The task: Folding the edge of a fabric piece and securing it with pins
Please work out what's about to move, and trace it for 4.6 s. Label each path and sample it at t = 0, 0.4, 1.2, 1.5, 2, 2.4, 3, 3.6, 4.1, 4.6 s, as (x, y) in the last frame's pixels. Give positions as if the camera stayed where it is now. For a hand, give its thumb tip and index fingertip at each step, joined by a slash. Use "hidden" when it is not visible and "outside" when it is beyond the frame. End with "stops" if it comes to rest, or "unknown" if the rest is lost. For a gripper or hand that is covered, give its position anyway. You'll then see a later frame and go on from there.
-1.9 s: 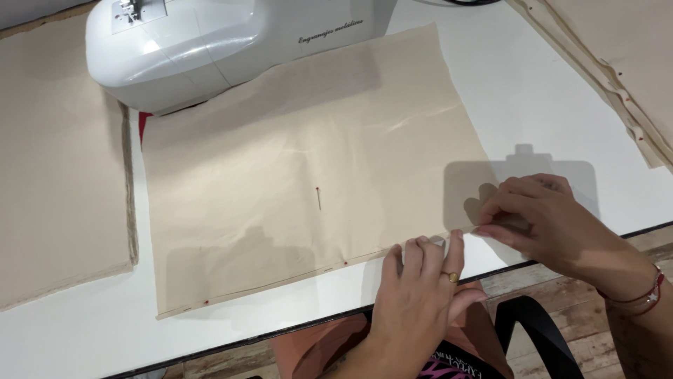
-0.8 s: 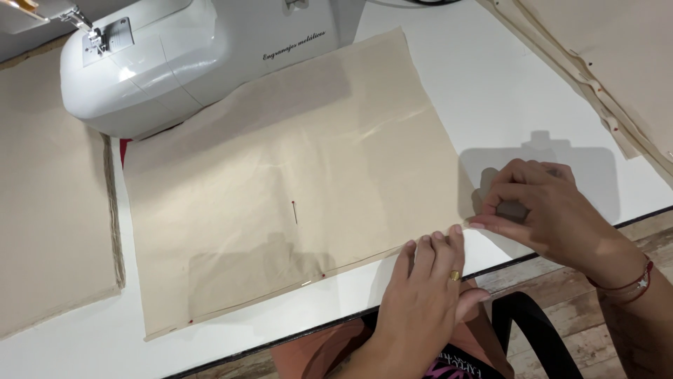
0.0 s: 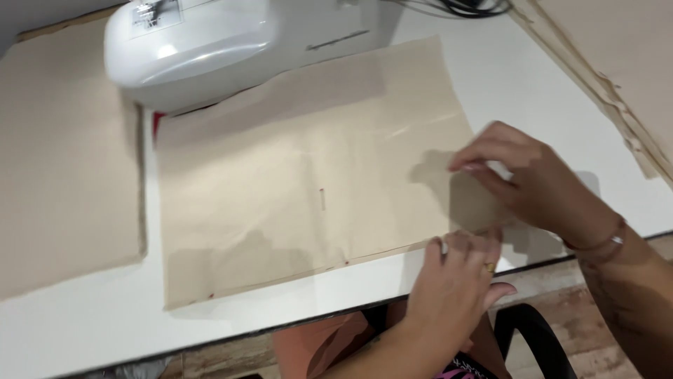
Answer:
beige fabric piece with pinned hem: (318, 176) (321, 174) (314, 174) (307, 178) (309, 178) (306, 180) (305, 181) (308, 181) (309, 182) (312, 190)
red-headed sewing pin: (322, 199) (319, 201) (455, 151) (500, 217) (491, 224) (483, 229) (473, 233) (464, 235) (472, 244) (472, 244)
left hand: (514, 289)/(492, 224) (472, 275)/(486, 254) (465, 264)/(488, 226) (466, 276)/(491, 224) (474, 284)/(482, 234) (466, 285)/(479, 242) (460, 283)/(475, 249) (458, 266)/(461, 271) (458, 277)/(464, 274) (471, 322)/(448, 318)
right hand: (465, 177)/(451, 170) (325, 200)/(321, 200) (476, 168)/(460, 149) (524, 225)/(510, 215) (505, 231)/(499, 219) (508, 229)/(496, 223) (498, 225)/(484, 226) (478, 235)/(470, 228) (507, 249)/(490, 231) (410, 107)/(422, 56)

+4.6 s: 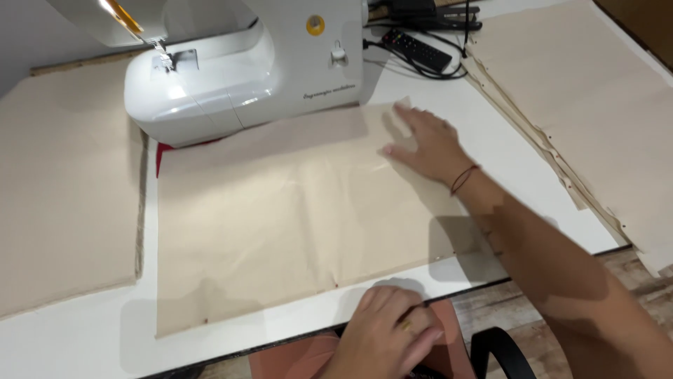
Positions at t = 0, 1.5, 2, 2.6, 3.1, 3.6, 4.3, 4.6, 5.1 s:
beige fabric piece with pinned hem: (300, 216) (620, 126) (612, 98) (548, 81) hidden hidden hidden hidden hidden
plain beige fabric piece: (65, 189) (65, 189) (65, 189) (65, 189) (65, 189) (72, 191) (69, 193) (183, 210) (353, 161)
left hand: (440, 328)/(421, 324) (101, 282)/(95, 260) (108, 293)/(98, 267) (111, 288)/(110, 266) (117, 272)/(116, 264) (117, 272)/(114, 284) (80, 254)/(80, 260) (277, 220)/(272, 226) (214, 258)/(223, 243)
right hand: (387, 146)/(396, 106) (652, 126)/(661, 104) (558, 99)/(552, 100) (510, 126)/(504, 99) (464, 194)/(456, 172) (457, 207)/(441, 201) (439, 219)/(430, 215) (294, 277)/(303, 188) (433, 106)/(449, 76)

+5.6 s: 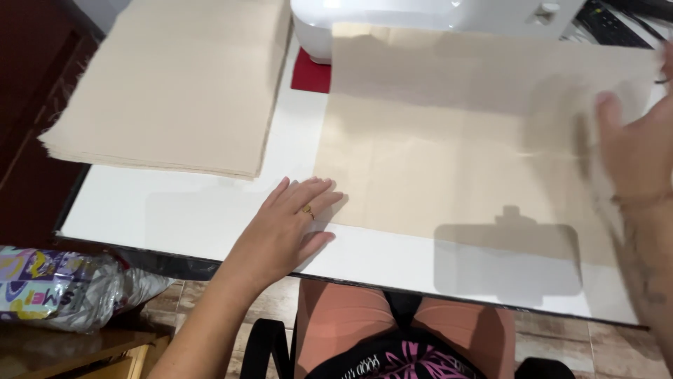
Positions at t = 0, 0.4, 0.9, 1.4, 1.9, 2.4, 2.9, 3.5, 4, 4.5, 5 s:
plain beige fabric piece: (484, 142) (477, 132) (467, 130) (461, 133) (459, 137) (459, 140) (454, 139) (450, 140) (453, 137) (463, 137) (476, 138)
left hand: (330, 235)/(340, 196) (324, 235)/(330, 200) (322, 209)/(316, 209) (317, 209)/(313, 216) (318, 211)/(308, 214) (297, 205)/(298, 196) (324, 243)/(314, 220) (343, 264)/(318, 217) (361, 288)/(331, 218) (378, 297)/(355, 219) (399, 308)/(379, 220)
right hand: (583, 104)/(615, 71) (369, 231)/(352, 215) (373, 214)/(359, 205) (343, 218)/(351, 221) (342, 215)/(360, 221) (341, 218)/(360, 221) (339, 218)/(356, 221) (352, 224)/(363, 224) (369, 228)/(378, 228) (382, 233)/(396, 231) (401, 229)/(415, 231)

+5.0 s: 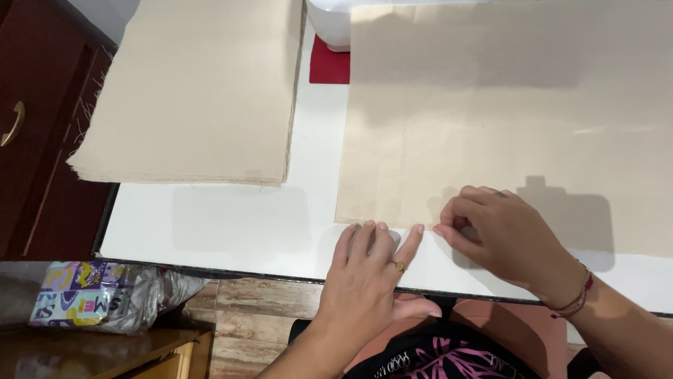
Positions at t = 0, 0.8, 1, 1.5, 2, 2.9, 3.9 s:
plain beige fabric piece: (515, 121) (537, 122) (535, 122) (544, 123) (549, 126) (545, 130) (532, 125)
left hand: (445, 318)/(417, 225) (474, 318)/(444, 226) (483, 315)/(446, 228) (497, 307)/(476, 225) (522, 310)/(497, 227) (569, 327)/(528, 230) (587, 314)/(567, 229)
right hand: (439, 229)/(454, 231) (465, 235)/(478, 235) (482, 234)/(487, 235) (489, 232)/(503, 229) (505, 232)/(521, 234) (548, 236)/(551, 241) (571, 237)/(585, 244)

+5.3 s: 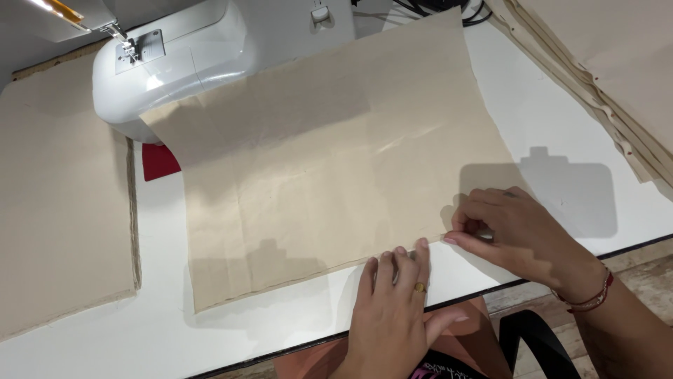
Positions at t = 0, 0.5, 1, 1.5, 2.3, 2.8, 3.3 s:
left hand: (468, 312)/(422, 239) (489, 314)/(438, 240) (507, 309)/(459, 234) (519, 297)/(480, 225) (552, 298)/(500, 221) (556, 288)/(515, 214) (572, 293)/(521, 208)
right hand: (448, 236)/(464, 240) (473, 227)/(478, 232) (487, 228)/(494, 228) (499, 227)/(514, 224) (526, 220)/(532, 217) (526, 213)/(547, 214) (543, 206)/(546, 194)

